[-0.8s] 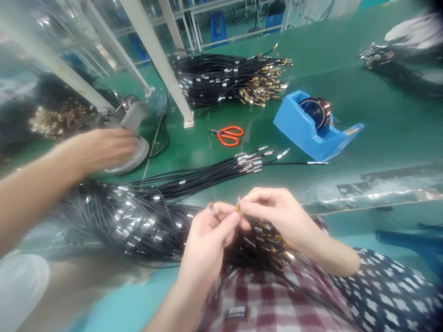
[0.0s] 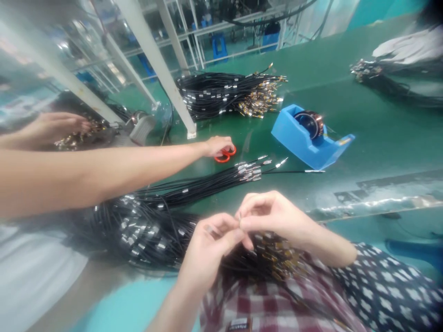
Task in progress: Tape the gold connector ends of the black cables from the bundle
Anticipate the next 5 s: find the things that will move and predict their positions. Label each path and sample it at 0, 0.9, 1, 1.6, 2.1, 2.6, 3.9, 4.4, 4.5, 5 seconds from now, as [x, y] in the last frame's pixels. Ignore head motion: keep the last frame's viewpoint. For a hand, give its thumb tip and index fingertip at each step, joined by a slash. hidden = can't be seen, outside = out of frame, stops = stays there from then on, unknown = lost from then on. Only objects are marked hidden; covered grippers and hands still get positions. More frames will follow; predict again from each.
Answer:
black cable with metal connector: [239, 221] hidden hidden hidden hidden hidden [263, 304] stops
black cable with metal connector: [209, 231] [249, 209] [251, 213] [254, 215] [253, 215] [252, 211] [239, 212] [242, 212] stops
piece of amber tape: hidden hidden hidden hidden [343, 139] [346, 139] [251, 221] [244, 217] stops
left hand: [248, 228]/[244, 239] [252, 217]/[254, 225] [251, 219]/[255, 223] [258, 224]/[256, 223] [258, 225]/[256, 227] [257, 221]/[255, 226] [252, 219]/[248, 229] [246, 220]/[242, 210] stops
right hand: [238, 227]/[241, 224] [336, 148]/[332, 152] [353, 130]/[348, 135] [335, 131]/[337, 139] [344, 139]/[343, 144] [345, 148]/[347, 152] [253, 221]/[253, 225] [245, 218]/[249, 223] [243, 218]/[248, 223] [241, 216]/[248, 223]

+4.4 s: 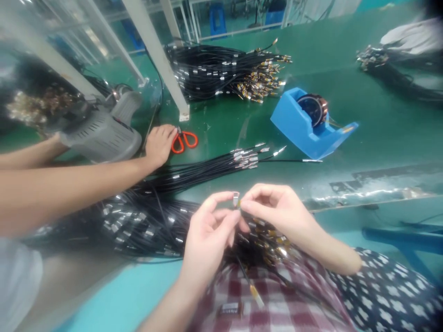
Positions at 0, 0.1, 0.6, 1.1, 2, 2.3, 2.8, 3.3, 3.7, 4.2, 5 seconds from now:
black cable with metal connector: [236, 200] [236, 201] [237, 202] [237, 202] [237, 203] [237, 204] [237, 235] hidden hidden hidden hidden
left hand: [240, 208]/[236, 198] [239, 210]/[236, 198] [241, 210]/[238, 200] [236, 202]/[239, 204] [242, 209]/[240, 217] [243, 211]/[241, 223] [243, 245]/[240, 250] [234, 203]/[238, 199] [209, 177]/[218, 174] [205, 179]/[213, 178] [214, 174]/[216, 186]
right hand: [239, 205]/[243, 211] [238, 206]/[242, 212] [235, 204]/[242, 211] [236, 205]/[246, 214] [240, 204]/[243, 211] [237, 203]/[241, 209] [236, 242]/[239, 238] [244, 169]/[240, 164] [250, 168]/[246, 164] [281, 168]/[278, 166] [263, 181]/[259, 179]

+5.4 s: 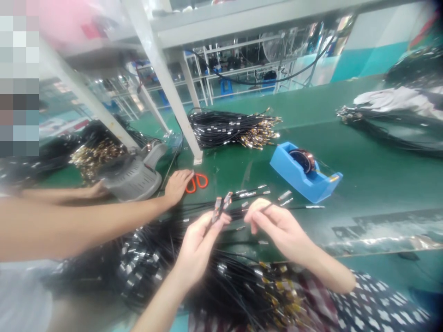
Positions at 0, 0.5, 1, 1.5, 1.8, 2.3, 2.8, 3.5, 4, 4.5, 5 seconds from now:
small bunch of black cables: [219, 210] [186, 229] [200, 229] [205, 233] [203, 235] [200, 232] [200, 232] [203, 238] [205, 235] [204, 232] [210, 234]
black cable with metal connector: [271, 204] [229, 221] [221, 227] [224, 229] [221, 229] [220, 229] [219, 228] [216, 229] [215, 227] [214, 223] [222, 232]
piece of amber tape: hidden hidden hidden hidden hidden [334, 176] [334, 176] [231, 237] [226, 232] [229, 226] [224, 232]
left hand: [224, 220]/[231, 225] [215, 227]/[214, 232] [222, 230]/[220, 237] [221, 221]/[217, 220] [210, 184]/[208, 182] [206, 187]/[208, 182] [210, 183]/[209, 182] [226, 238]/[226, 235] [225, 236]/[224, 251] [225, 234]/[223, 227] [231, 239]/[227, 219]
right hand: [254, 212]/[249, 226] [219, 254]/[224, 271] [221, 268]/[223, 274] [331, 168]/[333, 177] [326, 171]/[326, 177] [336, 177]/[337, 184] [337, 182]/[339, 186] [233, 232]/[234, 246] [230, 226]/[228, 237] [227, 228]/[231, 235] [223, 234]/[226, 238]

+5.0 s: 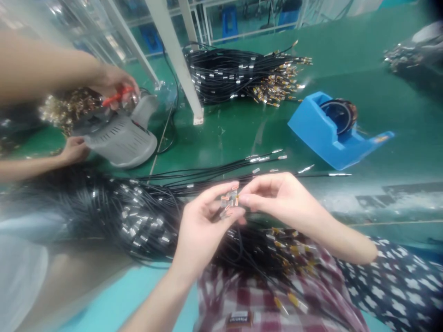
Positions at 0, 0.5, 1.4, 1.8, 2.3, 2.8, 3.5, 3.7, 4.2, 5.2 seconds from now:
small bunch of black cables: [226, 204] [227, 206] [222, 205] [218, 200] [195, 193] [203, 194] [208, 191] [213, 188] [220, 186] [219, 195]
black cable with metal connector: [235, 199] [237, 200] [233, 196] [232, 191] [231, 191] [228, 190] [247, 195] hidden hidden hidden
piece of amber tape: [237, 200] [238, 200] [234, 198] [237, 193] [230, 194] [228, 193] hidden hidden hidden hidden
left hand: [245, 208]/[239, 185] [247, 208]/[242, 185] [245, 205]/[237, 209] [241, 200]/[237, 210] [235, 198]/[234, 205] [233, 199]/[232, 207] [239, 207]/[239, 206] [240, 205]/[231, 207] [236, 199]/[239, 205] [237, 201]/[240, 216]
right hand: [237, 202]/[240, 206] [238, 203]/[242, 206] [233, 196]/[243, 201] [242, 184]/[236, 189] [230, 190]/[234, 199] [224, 195]/[232, 201] [251, 181]/[249, 221] [254, 211]/[263, 223] [233, 192]/[238, 200] [267, 195]/[263, 198]

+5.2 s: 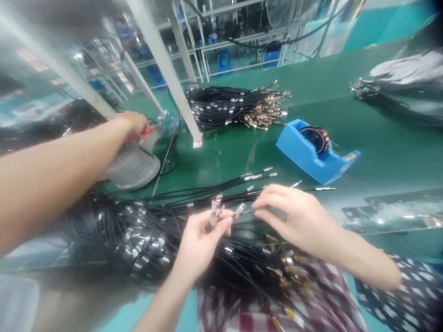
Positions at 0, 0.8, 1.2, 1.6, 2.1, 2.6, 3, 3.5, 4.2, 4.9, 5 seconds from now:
small bunch of black cables: [217, 212] [227, 228] [221, 220] [217, 219] [194, 221] [197, 218] [197, 219] [195, 216] [207, 225] [215, 219] [213, 216]
black cable with metal connector: [240, 210] [240, 226] [242, 223] [239, 214] [223, 206] [226, 207] [227, 208] [225, 207] [228, 208] [219, 214] [218, 212]
piece of amber tape: hidden hidden hidden hidden hidden hidden hidden [350, 154] [313, 194] [233, 217] [231, 215]
left hand: [233, 217]/[236, 231] [237, 229]/[242, 239] [234, 224]/[238, 237] [231, 219]/[234, 228] [226, 216]/[226, 216] [226, 217]/[225, 217] [228, 219]/[225, 219] [227, 219]/[225, 220] [226, 218]/[227, 222] [230, 217]/[229, 229] [229, 215]/[227, 229]
right hand: [258, 211]/[255, 213] [250, 224]/[250, 232] [251, 215]/[256, 222] [263, 219]/[266, 227] [333, 177]/[337, 190] [340, 149]/[343, 158] [351, 148]/[347, 154] [350, 157]/[346, 163] [310, 195]/[311, 202] [235, 212]/[236, 225] [235, 209]/[234, 223]

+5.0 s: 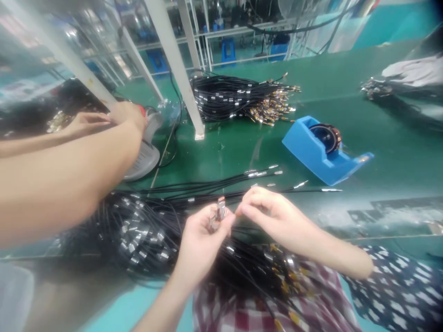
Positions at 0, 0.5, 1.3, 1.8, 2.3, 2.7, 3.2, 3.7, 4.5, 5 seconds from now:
small bunch of black cables: [217, 214] [207, 207] [194, 208] [193, 209] [199, 209] [187, 204] [183, 203] [190, 203] [228, 212] [229, 203]
black cable with metal connector: [222, 209] [215, 203] [222, 198] [222, 199] [224, 198] [218, 198] [217, 200] [221, 203] [247, 274] [247, 274]
piece of amber tape: [237, 213] [233, 206] [222, 202] [221, 203] [223, 201] [219, 199] [216, 203] [220, 205] hidden hidden
left hand: [234, 214]/[231, 228] [229, 210]/[227, 213] [225, 210]/[224, 191] [226, 210]/[225, 192] [225, 204]/[222, 198] [223, 208]/[216, 212] [221, 206]/[221, 213] [228, 208]/[223, 215] [242, 220]/[236, 222] [240, 204]/[238, 215]
right hand: [241, 207]/[239, 221] [231, 206]/[236, 212] [223, 202]/[229, 206] [219, 199]/[227, 206] [222, 199]/[231, 208] [228, 193]/[222, 197] [216, 201]/[219, 204] [221, 204]/[226, 209] unknown

